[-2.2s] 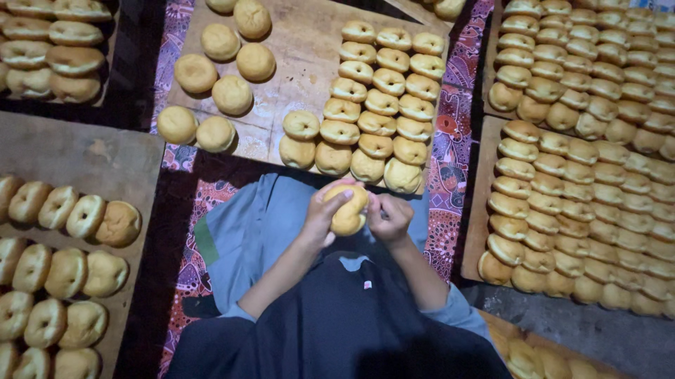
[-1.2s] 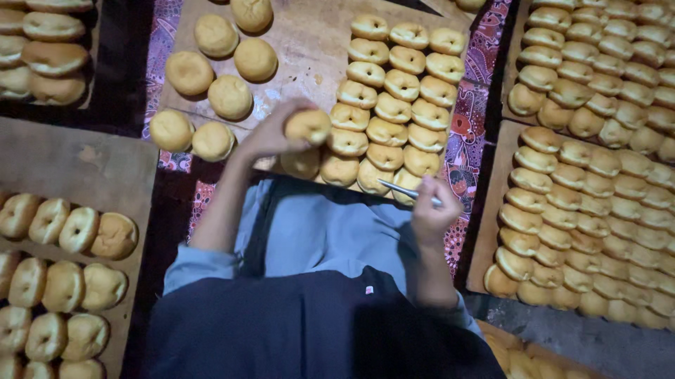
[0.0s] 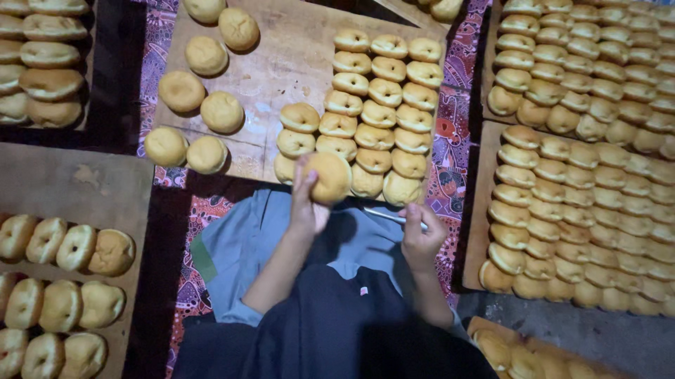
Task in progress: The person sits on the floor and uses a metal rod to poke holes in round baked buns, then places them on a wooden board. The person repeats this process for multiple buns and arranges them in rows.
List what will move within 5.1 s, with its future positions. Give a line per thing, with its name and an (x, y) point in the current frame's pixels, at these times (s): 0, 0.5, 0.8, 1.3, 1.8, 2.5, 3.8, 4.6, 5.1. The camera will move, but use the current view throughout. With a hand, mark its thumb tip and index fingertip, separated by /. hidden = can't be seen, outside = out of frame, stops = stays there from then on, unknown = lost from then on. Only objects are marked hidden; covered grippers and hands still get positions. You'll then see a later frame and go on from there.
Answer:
metal rod: (394, 218) (386, 253) (389, 259) (410, 221) (429, 187) (449, 206) (380, 234) (414, 178) (449, 170)
round baked bun: (327, 178) (357, 239) (360, 244) (347, 229) (295, 109) (303, 97) stops
round baked bun: (223, 112) (223, 112) (223, 112) (223, 112) (223, 112) (229, 106) (353, 232) (323, 136) (307, 78)
left hand: (312, 173)/(308, 152) (370, 242)/(370, 218) (364, 241)/(368, 225) (359, 228)/(353, 206) (293, 121)/(305, 96) (231, 111)/(204, 104) (353, 217)/(360, 208) (324, 148)/(329, 111) (291, 65)/(303, 45)
right hand: (413, 206)/(403, 212) (387, 239)/(385, 243) (389, 241)/(389, 246) (368, 211)/(369, 218) (449, 173)/(440, 180) (466, 194)/(453, 203) (389, 225)/(388, 230) (431, 165)/(423, 170) (473, 155)/(458, 172)

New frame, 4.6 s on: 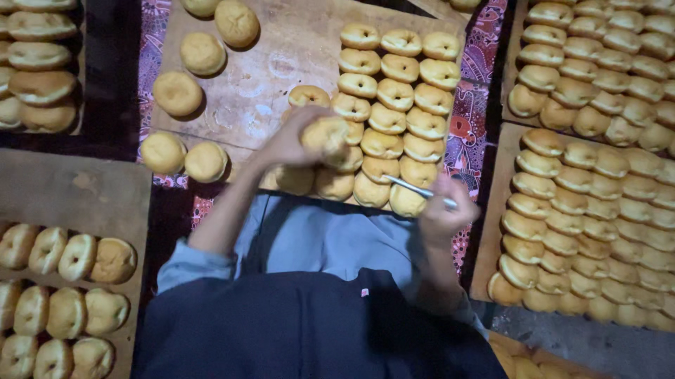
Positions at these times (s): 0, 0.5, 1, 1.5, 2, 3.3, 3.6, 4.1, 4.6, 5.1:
metal rod: (420, 191) (458, 180) (449, 195) (408, 234) (399, 276) (463, 161) (468, 161) (458, 209) (410, 245) (395, 246)
round baked bun: (326, 139) (311, 62) stops
round baked bun: (236, 23) (236, 23) (265, 13) (351, 216) (362, 271) (309, 31) (317, 32) stops
round baked bun: (202, 54) (202, 54) (202, 54) (202, 54) (202, 54) (202, 54) (202, 54) (235, 37) (361, 202) (363, 251)
left hand: (327, 155)/(332, 116) (293, 58)/(306, 36) (276, 34)/(249, 11) (337, 209)/(344, 178) (372, 257)/(377, 235) (304, 40)/(317, 15) (294, 15)/outside (247, 52)/(209, 26) (360, 205)/(352, 179) (372, 236)/(374, 220)
right hand: (438, 178)/(430, 182) (485, 166)/(468, 182) (474, 183)/(459, 193) (436, 226)/(426, 228) (410, 255)/(406, 260) (494, 146)/(476, 160) (497, 148)/(479, 165) (481, 194)/(467, 201) (438, 243)/(425, 241) (391, 237)/(389, 244)

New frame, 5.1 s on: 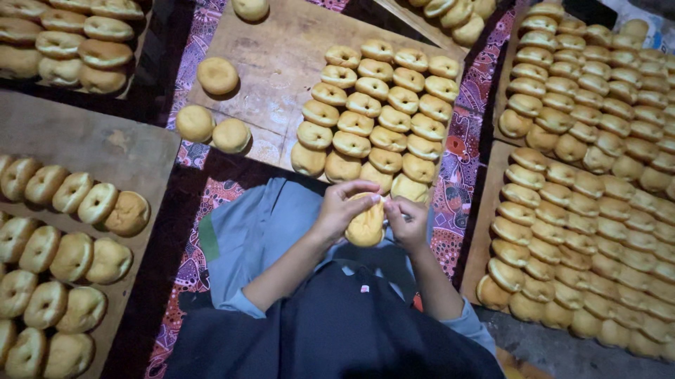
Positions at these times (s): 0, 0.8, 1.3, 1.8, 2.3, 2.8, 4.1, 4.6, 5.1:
metal rod: (392, 211) (388, 159) (459, 144) (467, 156) (398, 160) (380, 205) (361, 194) (385, 194) (378, 205)
round baked bun: (364, 219) (364, 161) (334, 31) (347, 44) stops
round baked bun: (250, 6) (250, 6) (250, 6) outside (341, 120) (356, 198) (288, 169) (278, 154) (275, 154)
round baked bun: (231, 135) (231, 135) (231, 135) (231, 135) (231, 135) (231, 135) (231, 135) (231, 135) (240, 147)
left hand: (374, 196)/(376, 186) (374, 174)/(369, 137) (329, 37)/(346, 22) outside (328, 105)/(333, 98) (363, 187)/(364, 172) (290, 191)/(296, 154) (279, 177)/(286, 133) (247, 152)/(220, 139)
right hand: (389, 202)/(387, 210) (385, 142)/(384, 148) (483, 131)/(467, 143) (493, 144)/(475, 156) (420, 149)/(411, 159) (385, 191)/(383, 199) (379, 179)/(374, 186) (405, 178)/(399, 191) (396, 190)/(390, 203)

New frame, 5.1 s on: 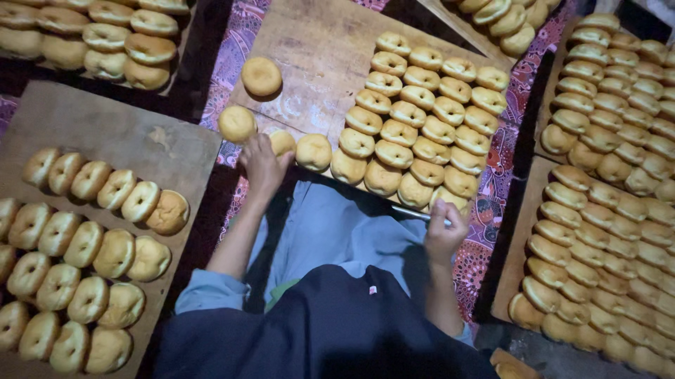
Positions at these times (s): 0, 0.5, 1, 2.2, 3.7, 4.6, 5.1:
metal rod: (420, 215) (374, 219) (385, 233) (422, 185) (427, 231) hidden hidden
round baked bun: (280, 144) (330, 209) (352, 239) (316, 132) (324, 132) stops
round baked bun: (262, 77) (262, 77) (262, 77) (262, 77) (376, 208) (405, 224) (411, 223)
left hand: (287, 151)/(262, 136) (317, 199)/(322, 184) (360, 220)/(364, 207) (314, 142)/(325, 121) (364, 190)/(375, 182) (405, 213)/(407, 208) (407, 208)/(410, 206)
right hand: (440, 202)/(431, 214) (394, 210)/(387, 217) (379, 218)/(378, 227) (443, 170)/(433, 183) (451, 224)/(440, 232) (432, 219)/(427, 225) (435, 211)/(433, 220)

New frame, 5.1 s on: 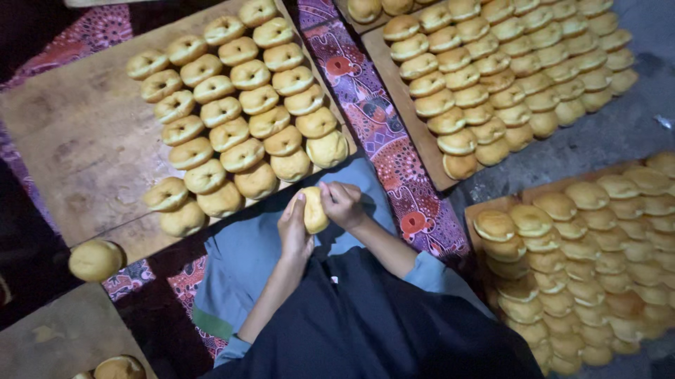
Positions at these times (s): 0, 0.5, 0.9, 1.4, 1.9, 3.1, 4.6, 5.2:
metal rod: hidden (342, 196) (371, 187) (361, 190) (345, 211) hidden (297, 157) (158, 301)
round baked bun: (312, 210) (216, 202) (156, 176) (165, 171) stops
round baked bun: (96, 260) (96, 260) (96, 260) (96, 260) (122, 253) (246, 257) (141, 157) (141, 157)
left hand: (301, 197)/(306, 190) (230, 217)/(214, 184) (146, 189)/(150, 165) (152, 187)/(137, 168) (127, 247)/(96, 258) (232, 251)/(229, 237) (73, 267)/(61, 262) outside
right hand: (321, 185)/(326, 194) (352, 177)/(349, 186) (381, 165)/(375, 181) (369, 169)/(365, 185) (348, 193)/(345, 205) (244, 236)/(252, 239) (286, 134)/(292, 150) (137, 306)/(147, 306)

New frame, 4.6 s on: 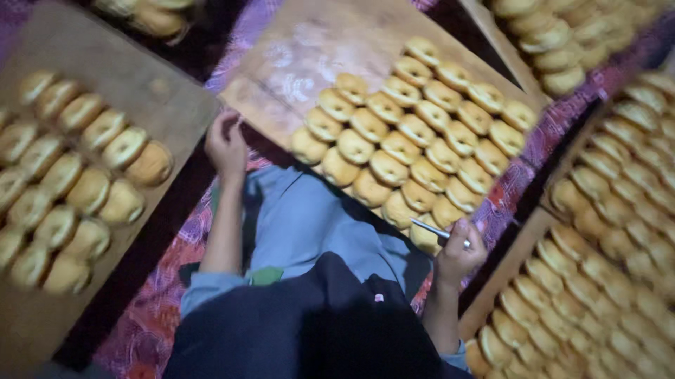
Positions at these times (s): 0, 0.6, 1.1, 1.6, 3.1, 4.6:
metal rod: (440, 233) (280, 198) (160, 149) hidden (140, 183) (140, 183)
row of baked buns: (80, 114) (80, 114) (80, 114) (83, 162) (360, 78) (309, 105)
left hand: (234, 127)/(233, 117) (45, 213)/(25, 213) outside (25, 172)/(28, 133) (359, 75)/(351, 34) (244, 151)/(232, 129)
right hand: (462, 220)/(448, 229) (252, 203)/(254, 207) (125, 167)/(126, 150) (70, 215)/(24, 177) (377, 48)/(397, 31) (273, 126)/(294, 96)

